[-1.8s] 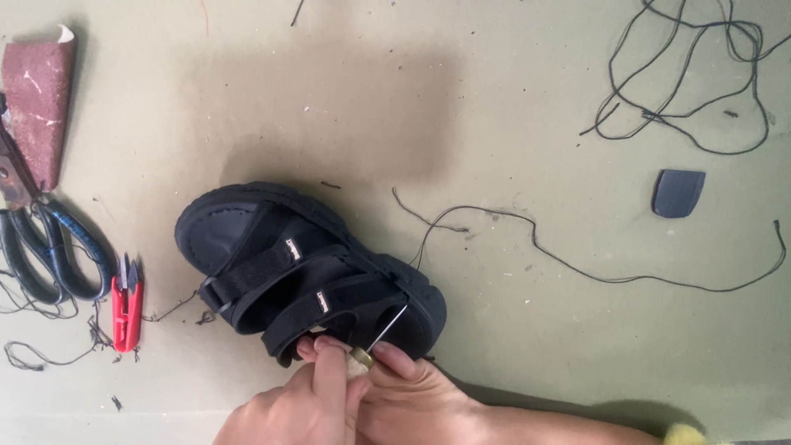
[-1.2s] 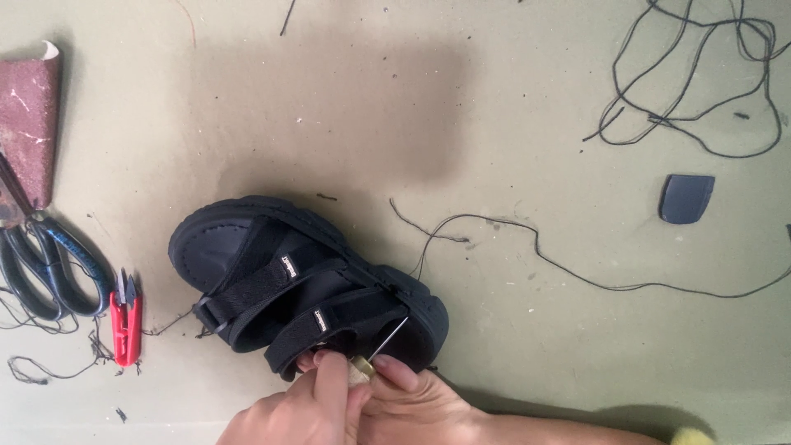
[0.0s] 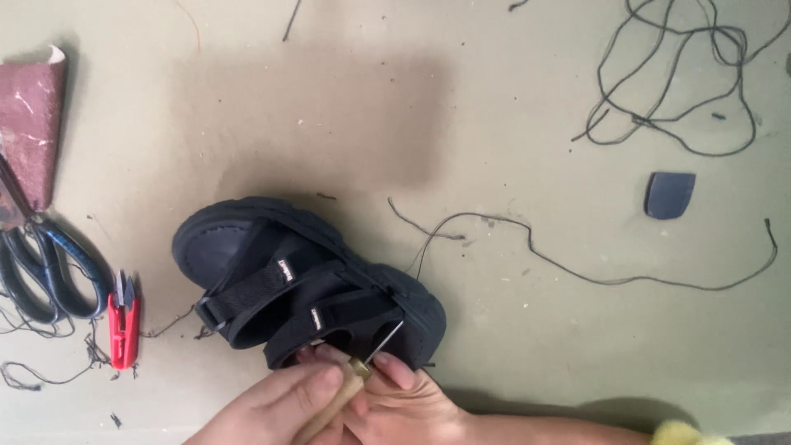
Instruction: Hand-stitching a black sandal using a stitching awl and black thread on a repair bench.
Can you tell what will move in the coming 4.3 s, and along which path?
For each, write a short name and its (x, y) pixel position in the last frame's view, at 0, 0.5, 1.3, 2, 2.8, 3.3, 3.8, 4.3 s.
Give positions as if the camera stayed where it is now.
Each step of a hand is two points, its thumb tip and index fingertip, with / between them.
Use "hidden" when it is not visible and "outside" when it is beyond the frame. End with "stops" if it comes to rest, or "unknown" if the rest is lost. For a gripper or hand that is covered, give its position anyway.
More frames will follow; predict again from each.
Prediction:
black strap sandal: (307, 287) (308, 281) (314, 279) (310, 279) (311, 279) (304, 293) (296, 303) (298, 300)
wooden-handled stitching awl: (357, 370) (361, 374) (365, 362) (381, 345) (383, 329) (366, 354) stops
long black stitching thread: (576, 276) (576, 276) (576, 276) (576, 276) (576, 276) (576, 276) (512, 293) (536, 225)
left hand: (353, 373)/(376, 380) (350, 375)/(379, 392) (376, 377)/(323, 353) (387, 358)/(342, 372) (386, 344)/(350, 366) (371, 375)/(349, 343) (366, 382)/(350, 344) (367, 377)/(349, 351)
right hand: (374, 374)/(316, 357) (370, 365)/(312, 350) (383, 365)/(324, 350) (393, 350)/(331, 346) outside/(362, 436) (491, 348)/(450, 311) (505, 334)/(529, 358) (584, 286)/(572, 293)

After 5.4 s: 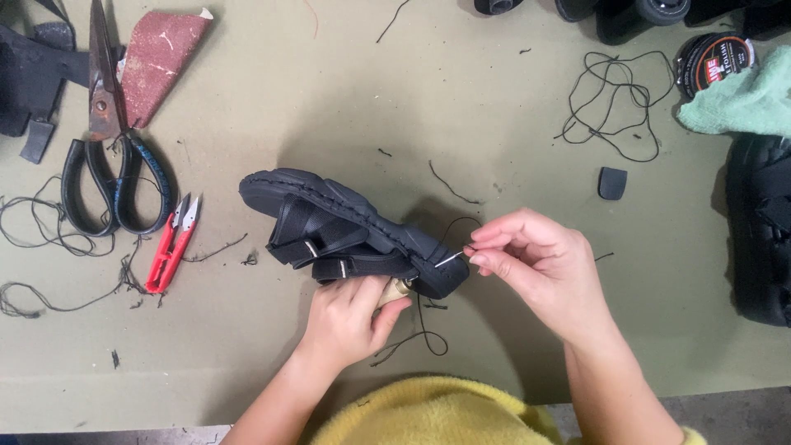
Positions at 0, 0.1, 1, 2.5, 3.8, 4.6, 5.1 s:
black strap sandal: (351, 232) (351, 233) (352, 199) (361, 164) (357, 172) (358, 174) (356, 163)
wooden-handled stitching awl: (400, 287) (400, 288) (413, 240) (416, 217) (402, 234) (399, 242) (394, 253)
long black stitching thread: (470, 247) (470, 248) (468, 187) (540, 231) (538, 233) (542, 225) (541, 220)
left hand: (403, 299)/(385, 280) (403, 299)/(390, 266) (422, 255)/(402, 242) (411, 226)/(423, 248) (407, 257)/(387, 244) (400, 266)/(394, 260) (393, 270)/(396, 288)
right hand: (477, 257)/(477, 246) (476, 260)/(477, 243) (472, 213)/(469, 197) (442, 182)/(464, 167) (439, 184)/(454, 171) (435, 186)/(453, 171) (437, 180)/(447, 163)

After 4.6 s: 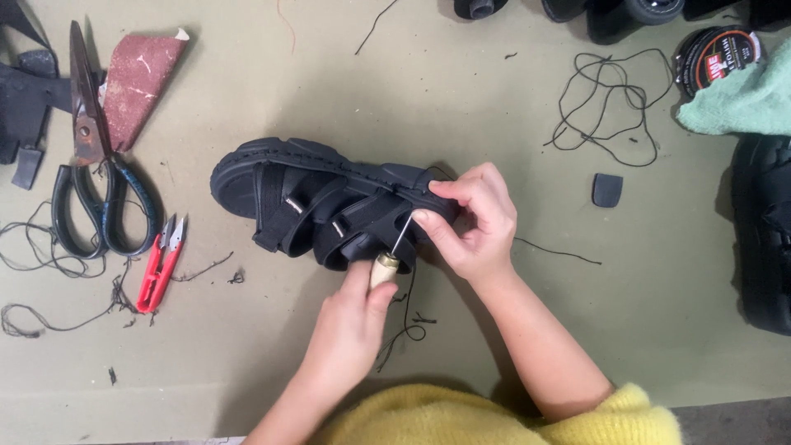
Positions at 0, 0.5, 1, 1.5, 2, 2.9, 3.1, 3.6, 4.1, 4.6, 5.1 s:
black strap sandal: (336, 200) (334, 190) (333, 200) (333, 199) (339, 197) (343, 199) (346, 199) (347, 199) (350, 199) (354, 192) (359, 191)
wooden-handled stitching awl: (387, 262) (380, 275) (373, 302) (367, 316) (373, 293) (372, 280) (373, 280) (363, 274) (351, 277) (360, 288) (364, 276)
left hand: (387, 287)/(383, 279) (377, 294)/(383, 309) (372, 323)/(376, 339) (366, 338)/(373, 353) (372, 311)/(388, 324) (377, 298)/(371, 286) (379, 299)/(370, 286) (372, 295)/(350, 275) (352, 293)/(336, 277) (366, 313)/(356, 286) (367, 307)/(355, 279)
right hand: (416, 210)/(434, 194) (417, 204)/(428, 186) (415, 215)/(421, 193) (415, 217)/(418, 196) (417, 216)/(420, 197) (418, 222)/(421, 199) (418, 222)/(422, 198) (419, 222)/(424, 198) (420, 222)/(426, 198) (420, 217)/(419, 207) (422, 212)/(424, 202)

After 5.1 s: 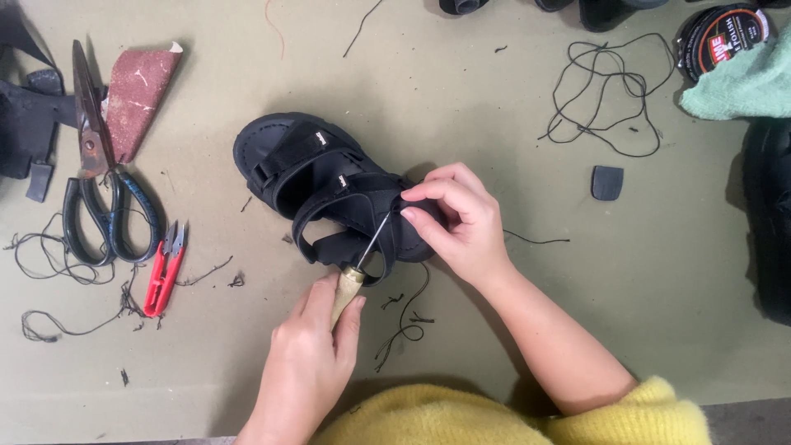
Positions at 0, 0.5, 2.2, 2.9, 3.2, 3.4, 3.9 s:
black strap sandal: (341, 190) (342, 189) (339, 190) (353, 204) (333, 211) (327, 218) (317, 219)
wooden-handled stitching awl: (352, 274) (350, 280) hidden (338, 173) (315, 204) (312, 213) (312, 214)
long black stitching thread: (525, 239) (530, 238) (523, 238) (471, 184) (470, 193) (451, 200) (457, 203)
left hand: (355, 306)/(344, 278) (350, 308)/(336, 283) (100, 394)/(73, 388) (324, 194)/(336, 141) (306, 211)/(316, 165) (302, 219)/(311, 172) (292, 223)/(306, 175)
right hand: (406, 209)/(407, 199) (405, 213)/(409, 207) (412, 203)/(414, 206) (490, 168)/(471, 153) (505, 191)/(487, 219) (451, 233)/(440, 210) (453, 239)/(443, 241)

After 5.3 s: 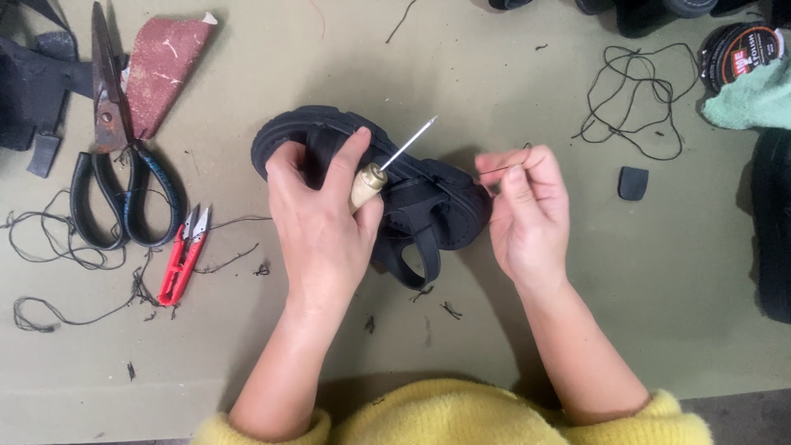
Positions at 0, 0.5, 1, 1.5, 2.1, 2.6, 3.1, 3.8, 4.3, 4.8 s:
wooden-handled stitching awl: (372, 178) (375, 173) (376, 174) (376, 177) (377, 178) (377, 179) (378, 180) (376, 183) (375, 191) (371, 197)
long black stitching thread: (509, 164) (517, 168) (496, 156) (508, 136) (492, 117) (513, 127) (541, 177) (597, 190) (606, 220) (611, 239)
right hand: (509, 169)/(503, 178) (472, 210)/(471, 171) (493, 173)/(475, 185) (504, 144)/(485, 172) (494, 115)/(476, 145) (510, 110)/(492, 108) (633, 140)/(615, 148) outside unknown

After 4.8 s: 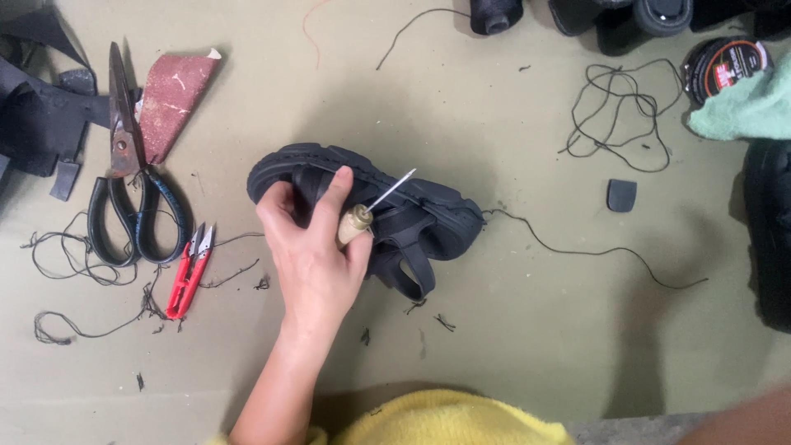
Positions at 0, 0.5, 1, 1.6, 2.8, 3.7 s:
wooden-handled stitching awl: (360, 218) (352, 330) (365, 302) (367, 300) (338, 300) (303, 259)
left hand: (349, 219)/(342, 172) (349, 273)/(340, 263) (374, 297)/(369, 271) (390, 304)/(383, 275) (388, 301)/(396, 300) (349, 261)/(360, 262)

